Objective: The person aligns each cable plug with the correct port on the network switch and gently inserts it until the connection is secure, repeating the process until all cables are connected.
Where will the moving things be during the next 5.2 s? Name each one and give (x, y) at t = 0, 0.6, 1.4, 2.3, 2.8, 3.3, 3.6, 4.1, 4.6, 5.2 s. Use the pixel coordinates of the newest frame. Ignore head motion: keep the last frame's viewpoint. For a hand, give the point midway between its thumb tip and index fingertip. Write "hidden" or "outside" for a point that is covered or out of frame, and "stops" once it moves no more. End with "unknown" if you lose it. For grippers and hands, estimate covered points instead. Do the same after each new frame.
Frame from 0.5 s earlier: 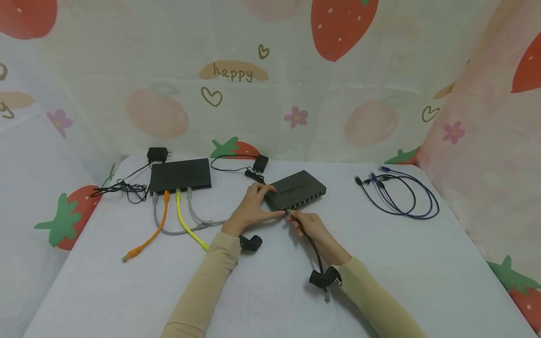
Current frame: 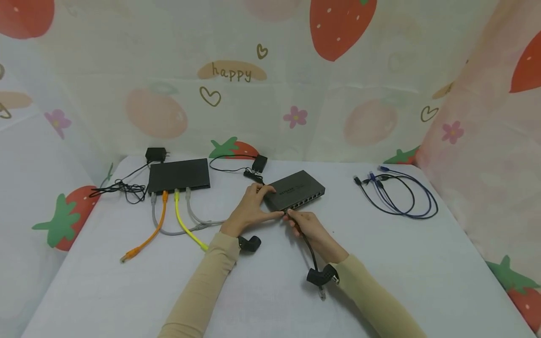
right hand: (282, 212) (280, 214) (294, 213) (344, 191) (366, 184) (376, 192) (379, 190) (382, 186) (375, 190) (369, 192)

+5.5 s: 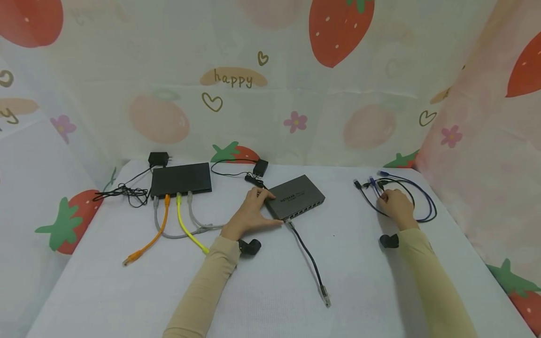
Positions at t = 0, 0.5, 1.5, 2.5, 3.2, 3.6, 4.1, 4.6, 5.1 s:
blue ethernet cable: (423, 219) (426, 216) (425, 201) (407, 223) (408, 239) (403, 245) (397, 250) (388, 254) (381, 254)
right hand: (371, 197) (375, 191) (399, 173) (376, 195) (356, 199) (344, 205) (330, 210) (320, 212) (314, 214)

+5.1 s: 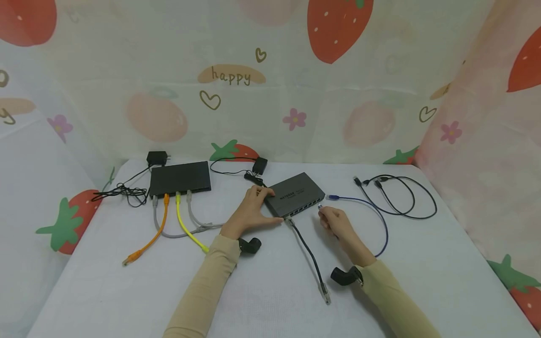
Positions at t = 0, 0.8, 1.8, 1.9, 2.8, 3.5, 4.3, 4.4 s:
blue ethernet cable: (381, 252) (372, 250) (367, 247) stops
right hand: (314, 212) (300, 215) (294, 212) (294, 212) (293, 213) (292, 215) (319, 202) (325, 198)

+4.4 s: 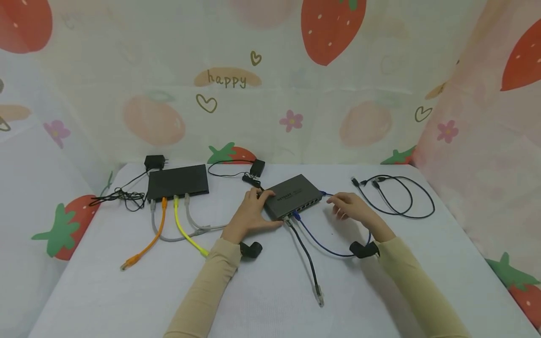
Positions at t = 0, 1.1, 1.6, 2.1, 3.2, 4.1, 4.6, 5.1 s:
black ethernet cable: (434, 210) (434, 210) (435, 211) (438, 212) (436, 224) (406, 236) (412, 232) (403, 235)
right hand: (322, 199) (369, 188) (373, 190) (378, 186) (384, 182) (374, 184) (354, 190) (336, 198)

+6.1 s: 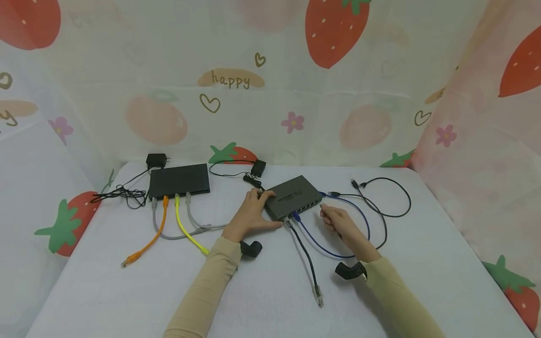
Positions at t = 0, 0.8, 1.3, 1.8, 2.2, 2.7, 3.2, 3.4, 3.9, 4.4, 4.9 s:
black ethernet cable: (385, 239) (377, 242) (384, 243) (389, 245) (389, 244) (385, 244) (386, 245) (385, 243) (379, 249) stops
right hand: (315, 209) (303, 212) (300, 212) (299, 211) (298, 211) (297, 211) (297, 211) (301, 212) (315, 210) (338, 194) (348, 187)

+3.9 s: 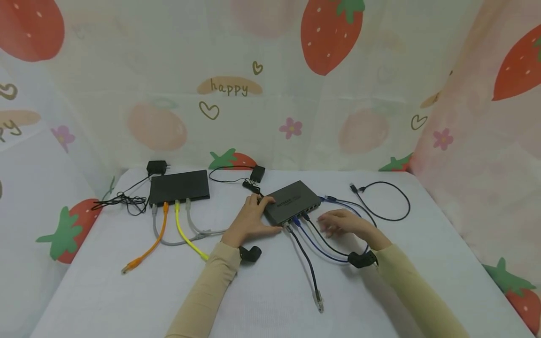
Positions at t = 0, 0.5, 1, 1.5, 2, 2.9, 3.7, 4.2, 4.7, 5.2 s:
black ethernet cable: (409, 209) (409, 209) (409, 209) (410, 209) (411, 209) (412, 217) (404, 221) (398, 222) (394, 222) (392, 223)
right hand: (315, 214) (336, 198) (346, 191) (348, 189) (349, 190) (353, 190) (342, 194) (333, 199) (325, 204) (319, 205)

